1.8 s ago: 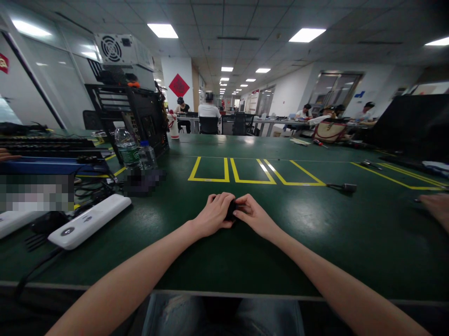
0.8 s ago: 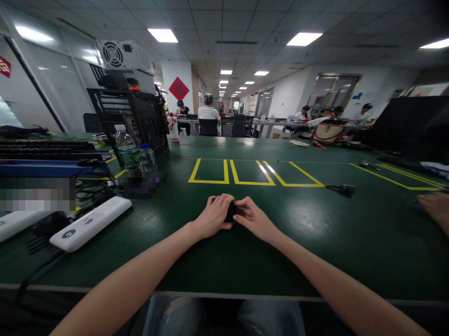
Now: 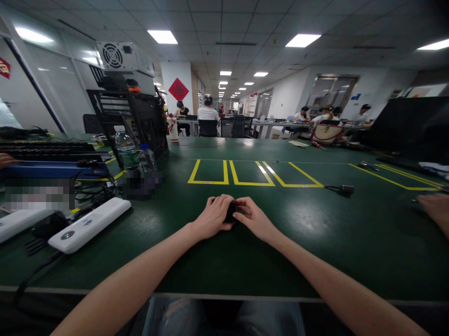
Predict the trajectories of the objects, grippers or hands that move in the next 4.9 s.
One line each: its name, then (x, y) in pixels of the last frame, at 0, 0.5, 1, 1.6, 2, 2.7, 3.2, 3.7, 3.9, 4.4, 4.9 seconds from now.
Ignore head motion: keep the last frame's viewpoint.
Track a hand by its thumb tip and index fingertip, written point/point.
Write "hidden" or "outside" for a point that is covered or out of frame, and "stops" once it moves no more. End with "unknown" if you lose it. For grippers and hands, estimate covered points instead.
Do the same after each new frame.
small black cylindrical part: (231, 212) (231, 213) (230, 212) (231, 211) (229, 205) (213, 222) (138, 247) (96, 256) (95, 255) (152, 223) (230, 208)
left hand: (232, 223)/(237, 201) (230, 224)/(237, 202) (232, 223)/(237, 201) (231, 222)/(236, 202) (233, 213)/(230, 197) (219, 238)/(223, 212) (144, 255)/(154, 241) (101, 264)/(114, 245) (104, 261)/(116, 237) (159, 230)/(162, 217) (234, 216)/(235, 202)
right hand: (236, 215)/(234, 204) (237, 221)/(233, 208) (238, 214)/(235, 209) (240, 218)/(234, 207) (239, 214)/(241, 200) (223, 227)/(222, 207) (173, 243)/(178, 220) (244, 206)/(242, 201) (241, 209)/(238, 204) (238, 210)/(235, 205) (233, 208)/(232, 200)

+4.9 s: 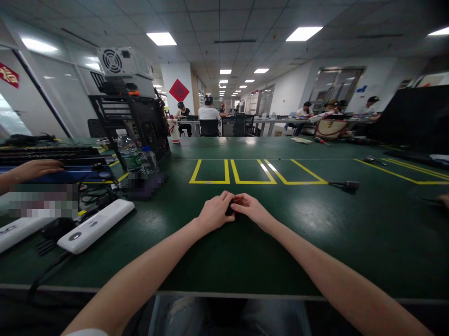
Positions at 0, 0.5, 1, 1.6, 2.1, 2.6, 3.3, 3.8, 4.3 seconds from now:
left hand: (235, 215)/(236, 201) (231, 224)/(234, 197) stops
right hand: (233, 207)/(232, 199) (233, 215)/(231, 204) (234, 215)/(230, 204) (232, 217)/(232, 204) (232, 211)/(230, 204) stops

